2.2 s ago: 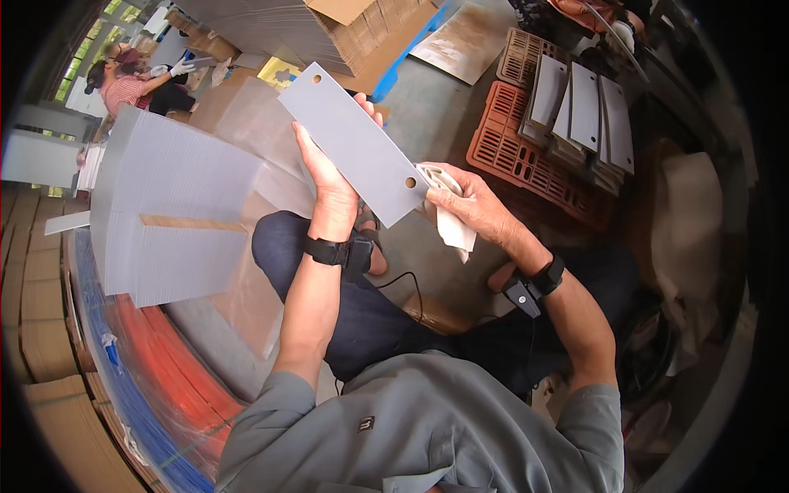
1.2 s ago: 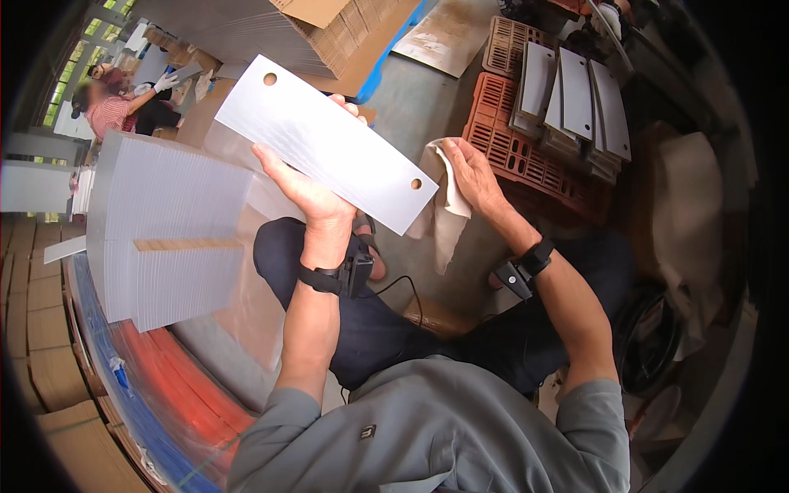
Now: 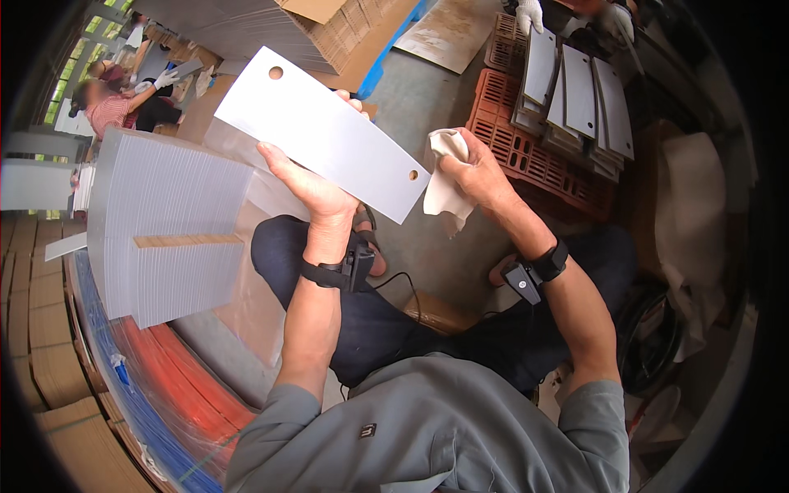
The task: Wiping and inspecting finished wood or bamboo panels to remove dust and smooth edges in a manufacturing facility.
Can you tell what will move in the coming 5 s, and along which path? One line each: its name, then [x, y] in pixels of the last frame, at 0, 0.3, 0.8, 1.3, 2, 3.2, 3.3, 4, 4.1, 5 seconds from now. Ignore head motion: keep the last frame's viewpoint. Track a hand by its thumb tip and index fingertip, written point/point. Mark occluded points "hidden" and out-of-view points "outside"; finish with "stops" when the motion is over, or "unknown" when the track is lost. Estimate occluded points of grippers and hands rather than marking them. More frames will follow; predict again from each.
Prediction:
grey panel with two holes: [323, 136] [316, 136] [324, 133] [329, 135] [318, 135] [345, 128] [348, 129] [355, 118] [357, 108] [330, 152]
cream wiping cloth: [448, 179] [439, 188] [437, 195] [438, 198] [441, 214] [427, 221] [426, 221] [410, 172] [394, 158] [460, 180]
left hand: [255, 147]/[312, 90] [248, 153]/[306, 89] [260, 151]/[328, 89] [265, 149]/[331, 92] [254, 156]/[309, 90] [297, 162]/[352, 102] [299, 162]/[355, 102] [329, 155]/[370, 109] [339, 155]/[372, 108] [273, 141]/[299, 120]
right hand: [442, 162]/[436, 146] [429, 167]/[430, 153] [419, 171]/[417, 164] [418, 175]/[418, 168] [414, 191]/[426, 186] [392, 201]/[406, 192] [390, 199]/[405, 190] [411, 136]/[415, 104] [397, 143]/[390, 106] [467, 169]/[459, 152]

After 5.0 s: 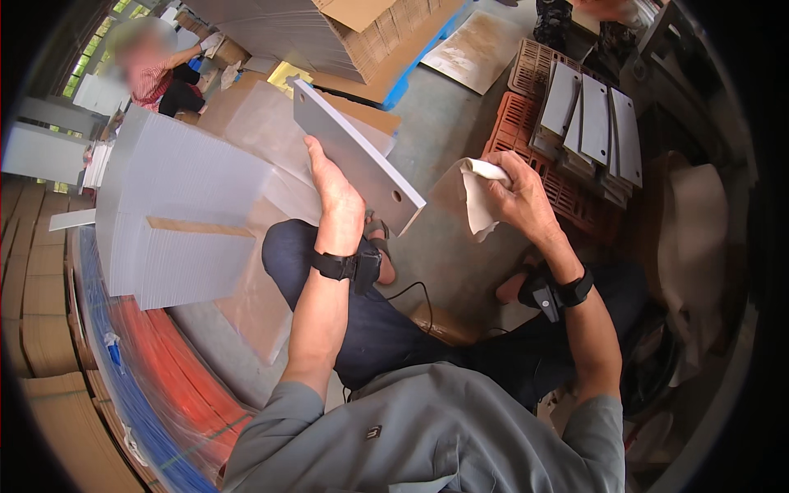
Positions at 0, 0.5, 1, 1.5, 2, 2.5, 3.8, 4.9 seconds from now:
grey panel with two holes: [357, 157] [428, 222] [460, 211] [436, 202] [347, 189] [302, 201] [336, 191] [354, 184]
cream wiping cloth: [480, 195] [430, 141] [486, 130] [446, 148] [472, 269] [466, 253] [477, 248] [493, 121]
left hand: [303, 140]/[329, 122] [433, 190]/[473, 194] [430, 175]/[483, 200] [403, 159]/[460, 168] [334, 163]/[343, 171] [308, 185]/[284, 203] [352, 183]/[310, 182] [349, 191]/[346, 201]
right hand: [487, 186]/[481, 169] [407, 152]/[406, 118] [487, 100]/[493, 109] [451, 157]/[445, 133] [462, 269]/[449, 259] [461, 245]/[457, 232] [477, 242]/[475, 237] [383, 189]/[396, 174]

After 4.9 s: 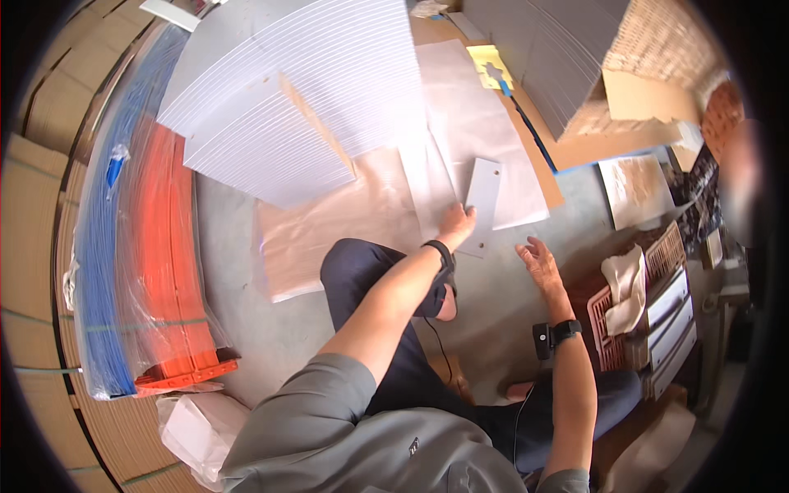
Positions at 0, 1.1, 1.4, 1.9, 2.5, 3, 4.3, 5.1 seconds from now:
grey panel with two holes: [481, 206] [456, 184] [434, 206] [438, 209] [432, 198] [400, 198] [413, 209] [341, 193]
small stack of grey panels: [481, 207] [471, 164] [438, 182] [436, 186] [424, 197] [383, 175] [405, 210] [328, 199]
left hand: [474, 209]/[460, 212] [467, 185]/[457, 165] [443, 211]/[433, 182] [445, 221]/[431, 193] [401, 242]/[388, 233] [397, 212]/[382, 177] [392, 263]/[381, 257] [317, 200]/[335, 192]
right hand: [519, 248]/[529, 238] [458, 219]/[475, 188] [437, 223]/[448, 190] [432, 224]/[446, 189] [439, 223]/[451, 197] [409, 221]/[418, 184] [422, 233]/[428, 204] [419, 185]/[398, 171]

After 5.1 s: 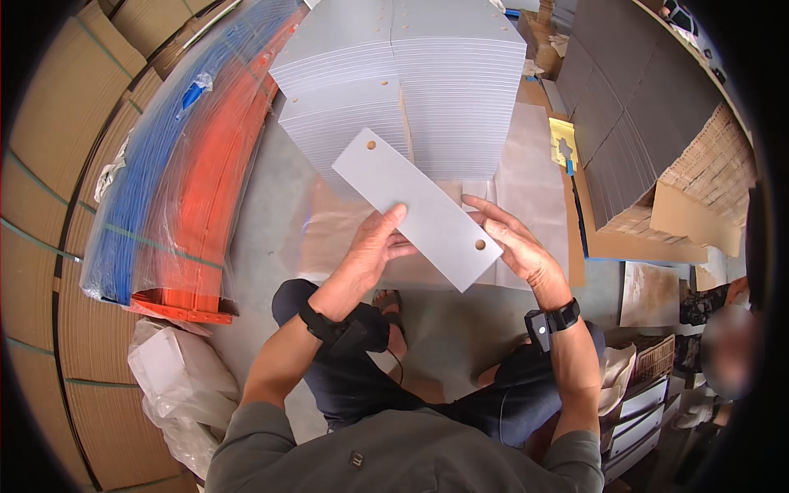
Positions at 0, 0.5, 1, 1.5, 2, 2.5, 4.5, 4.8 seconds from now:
grey panel with two holes: [417, 207] [307, 81] hidden hidden hidden hidden hidden hidden
small stack of grey panels: [417, 208] [316, 86] [315, 86] [325, 91] [317, 82] [317, 82] hidden hidden
left hand: [399, 205]/[407, 204] [297, 79]/[299, 99] [296, 81]/[295, 103] [301, 96]/[310, 118] [329, 119]/[323, 124] [328, 114]/[321, 121] [622, 348]/[617, 355] [557, 385]/[552, 380]
right hand: [485, 225]/[466, 208] [491, 237]/[484, 210] [485, 256]/[482, 218] [481, 262]/[475, 225] [478, 285]/[467, 251] [476, 287]/[465, 255] [553, 345]/[558, 332] [572, 354]/[599, 347]

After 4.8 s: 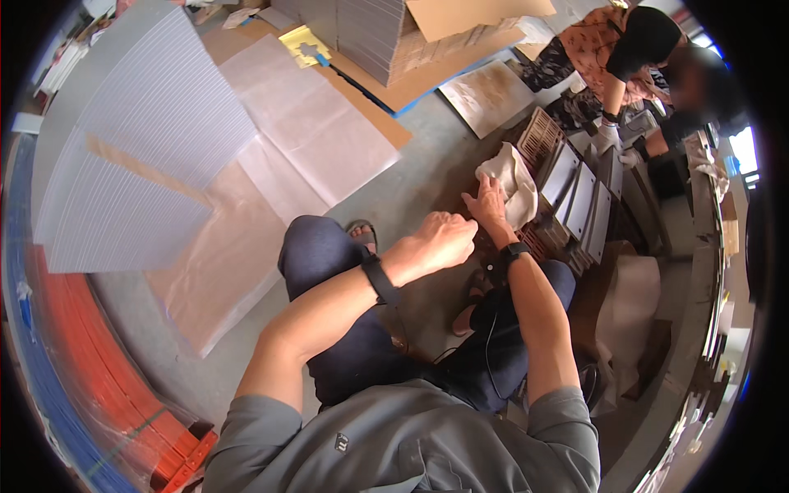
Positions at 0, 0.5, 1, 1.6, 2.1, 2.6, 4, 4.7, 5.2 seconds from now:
cream wiping cloth: [512, 185] [528, 187] [569, 271] [571, 277] [573, 287] [553, 296] [578, 181] [599, 227] [626, 197]
grey panel with two holes: [598, 222] [598, 222] [598, 222] [598, 222] [598, 222] [549, 171] [504, 196] [500, 168] [521, 234]
left hand: [469, 241]/[460, 240] [504, 265]/[499, 261] [544, 221]/[539, 220] [559, 254]/[554, 242] [558, 235]/[554, 221] [568, 186]/[560, 185] [487, 170]/[518, 198] [482, 147]/[514, 166] [517, 211]/[526, 239]
right hand: [463, 199]/[482, 174] [504, 207]/[514, 204] [551, 224]/[548, 223] [582, 239]/[600, 241] [592, 249]/[609, 246] [555, 229]/[555, 207] [518, 187]/[530, 173] [540, 228]/[547, 216] [568, 170]/[576, 167]

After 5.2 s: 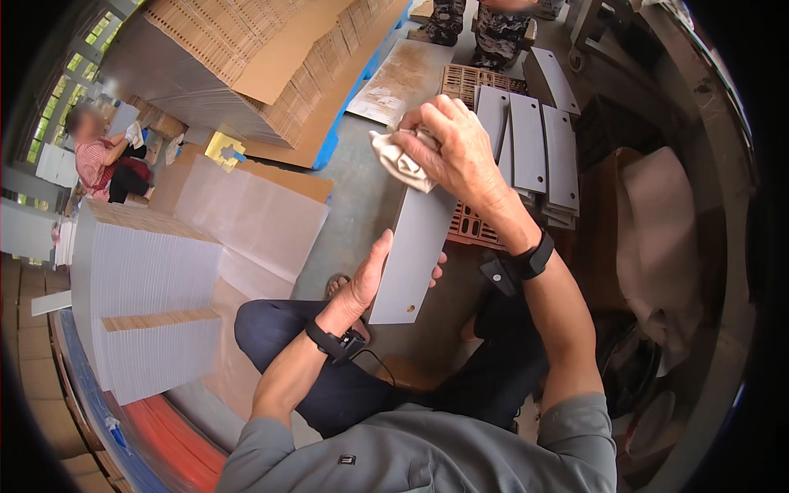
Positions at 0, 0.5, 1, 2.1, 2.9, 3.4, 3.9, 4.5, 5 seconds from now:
cream wiping cloth: [404, 158] [478, 121] [370, 247] [412, 332] [438, 259] [438, 262] [440, 283] [457, 285] [571, 217]
grey panel with two holes: [414, 242] [387, 232] [380, 208] [289, 233] [311, 224] [321, 227] [283, 255] stops
left hand: [383, 227]/[433, 239] [392, 210]/[408, 201] [375, 198]/[403, 199] [282, 207]/[332, 183] [311, 194]/[320, 197] [318, 202]/[327, 198] [284, 245]/[280, 246] [429, 183]/[418, 169] [549, 185]/[541, 181]
right hand: [403, 147]/[413, 134] [490, 102]/[489, 103] [373, 238]/[364, 206] [412, 329]/[401, 320] [432, 251]/[430, 238] [434, 254]/[433, 243] [450, 275]/[450, 265] [449, 274]/[454, 265] [560, 188]/[571, 189]

